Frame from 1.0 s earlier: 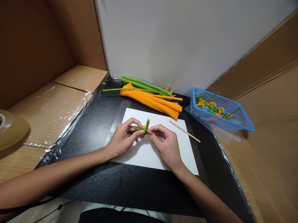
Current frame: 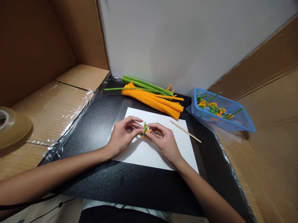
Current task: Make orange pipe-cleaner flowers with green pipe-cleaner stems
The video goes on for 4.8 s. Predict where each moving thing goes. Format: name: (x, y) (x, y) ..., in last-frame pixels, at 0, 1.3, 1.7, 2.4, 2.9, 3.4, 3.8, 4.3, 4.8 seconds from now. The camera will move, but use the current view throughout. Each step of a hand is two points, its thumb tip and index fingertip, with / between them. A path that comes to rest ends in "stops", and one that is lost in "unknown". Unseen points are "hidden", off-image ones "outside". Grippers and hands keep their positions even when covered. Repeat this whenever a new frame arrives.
orange pipe-cleaner flower with green stem: (145, 130) (146, 133) (147, 132) (148, 137) (148, 139) (149, 138) (150, 135) (148, 137) (148, 132)
left hand: (145, 130)/(143, 123) (146, 127)/(144, 128) (147, 130)/(146, 130) (147, 131)/(143, 129) (147, 134)/(142, 131) (146, 129)/(142, 127) (148, 134)/(151, 130) (147, 139)/(145, 138) (147, 135)/(145, 127)
right hand: (144, 133)/(144, 128) (142, 135)/(145, 130) (144, 135)/(146, 132) (147, 137)/(143, 137) (148, 142)/(142, 143) (146, 142)/(143, 139) (149, 137)/(149, 137) (147, 139)/(146, 140) (147, 134)/(146, 132)

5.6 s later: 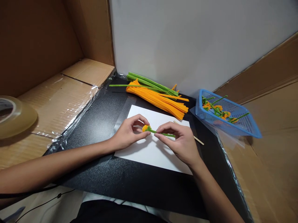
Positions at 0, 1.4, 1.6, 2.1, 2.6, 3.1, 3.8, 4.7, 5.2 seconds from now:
orange pipe-cleaner flower with green stem: (153, 131) (150, 127) (150, 130) (154, 133) (151, 133) (152, 136) (152, 140) (155, 143) (158, 140)
left hand: (151, 133)/(148, 126) (150, 127)/(152, 123) (147, 130)/(151, 129) (148, 130)/(149, 128) (153, 130)/(150, 130) (152, 133)/(149, 133) (152, 135)/(150, 136) (149, 132)/(148, 136) (152, 138)/(154, 136)
right hand: (156, 133)/(157, 134) (153, 144)/(149, 146) (153, 145)/(144, 144) (150, 133)/(151, 131) (153, 134)/(148, 134) (155, 133)/(151, 133) (153, 136)/(150, 139) (153, 138)/(151, 139) (153, 138)/(154, 139)

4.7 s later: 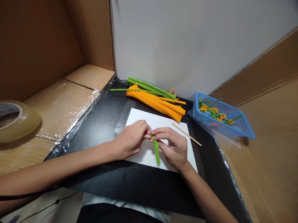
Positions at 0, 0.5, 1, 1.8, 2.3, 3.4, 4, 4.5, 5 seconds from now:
orange pipe-cleaner flower with green stem: (155, 144) (157, 141) (155, 142) (157, 140) (154, 141) (157, 131) (152, 132) (151, 134) (151, 135)
left hand: (149, 134)/(148, 137) (151, 139)/(153, 138) (150, 139)/(152, 138) (149, 134)/(153, 132) (155, 137)/(154, 136) (153, 139)/(155, 128) (151, 133)/(150, 128) (149, 132)/(149, 131) (151, 133)/(148, 133)
right hand: (153, 139)/(151, 140) (153, 140)/(153, 140) (152, 141)/(153, 141) (155, 139)/(156, 138) (155, 138)/(149, 141) (159, 131)/(157, 128) (156, 132)/(155, 128) (156, 131)/(155, 130) (156, 134)/(155, 132)

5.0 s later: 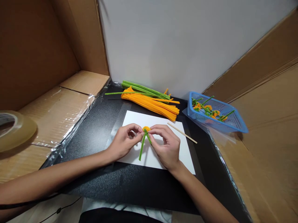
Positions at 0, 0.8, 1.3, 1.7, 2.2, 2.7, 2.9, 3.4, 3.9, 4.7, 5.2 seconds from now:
orange pipe-cleaner flower with green stem: (145, 136) (144, 135) (143, 136) (147, 137) (148, 133) (149, 134) (147, 133) (146, 132) (147, 123) (141, 131) (142, 138)
left hand: (145, 134)/(143, 134) (147, 134)/(142, 133) (144, 133)/(143, 132) (144, 134)/(144, 133) (146, 134)/(144, 130) (146, 136)/(143, 131) (146, 136)/(141, 129) (144, 131)/(140, 126) (135, 121)/(133, 115) (139, 129)/(139, 123) (143, 139)/(142, 133)
right hand: (150, 134)/(148, 133) (148, 135)/(148, 134) (148, 138)/(144, 138) (148, 136)/(144, 136) (149, 134)/(147, 134) (150, 137)/(146, 134) (147, 135)/(147, 130) (147, 133)/(146, 128) (150, 126)/(150, 124) (143, 135)/(141, 126) (144, 138)/(144, 132)

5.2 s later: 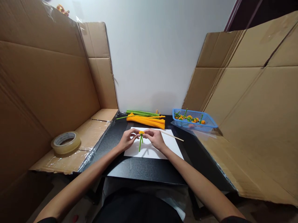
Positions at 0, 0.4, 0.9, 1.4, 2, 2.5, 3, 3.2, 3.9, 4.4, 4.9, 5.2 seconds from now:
left hand: (141, 135)/(141, 135) (140, 135)/(140, 135) (141, 135)/(139, 135) (140, 135)/(138, 134) (136, 133)/(136, 133) (138, 135)/(138, 135) (140, 136)/(141, 130) (139, 136)/(141, 133) (140, 137)/(144, 134) (141, 143)/(140, 138) stops
right hand: (142, 135)/(142, 134) (142, 133)/(142, 132) (141, 135)/(141, 134) (141, 134)/(142, 134) (139, 137)/(138, 141) (139, 136)/(140, 138) stops

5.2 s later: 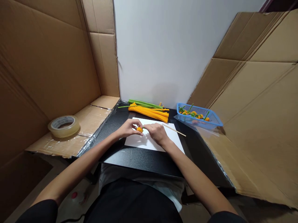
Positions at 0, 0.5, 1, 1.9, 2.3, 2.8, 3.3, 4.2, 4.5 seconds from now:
orange pipe-cleaner flower with green stem: (141, 129) (145, 125) (146, 123) (144, 123) (156, 115) hidden hidden hidden hidden
single green pipe cleaner: (131, 106) (131, 106) (131, 106) (131, 106) (131, 106) (131, 106) (131, 106) (129, 101) (130, 96)
left hand: (144, 135)/(141, 130) (150, 130)/(146, 126) (149, 126)/(148, 126) (148, 115)/(143, 124) (143, 112)/(145, 112) (134, 112)/(136, 111) (133, 112)/(134, 105) (126, 105)/(126, 102) (129, 106)/(129, 108)
right hand: (146, 129)/(143, 129) (151, 126)/(149, 126) (152, 126)/(149, 127) (152, 124)/(147, 126) (162, 117)/(159, 117) (176, 105)/(175, 101) (152, 113)/(152, 110) (155, 108)/(154, 110) (155, 112)/(154, 115)

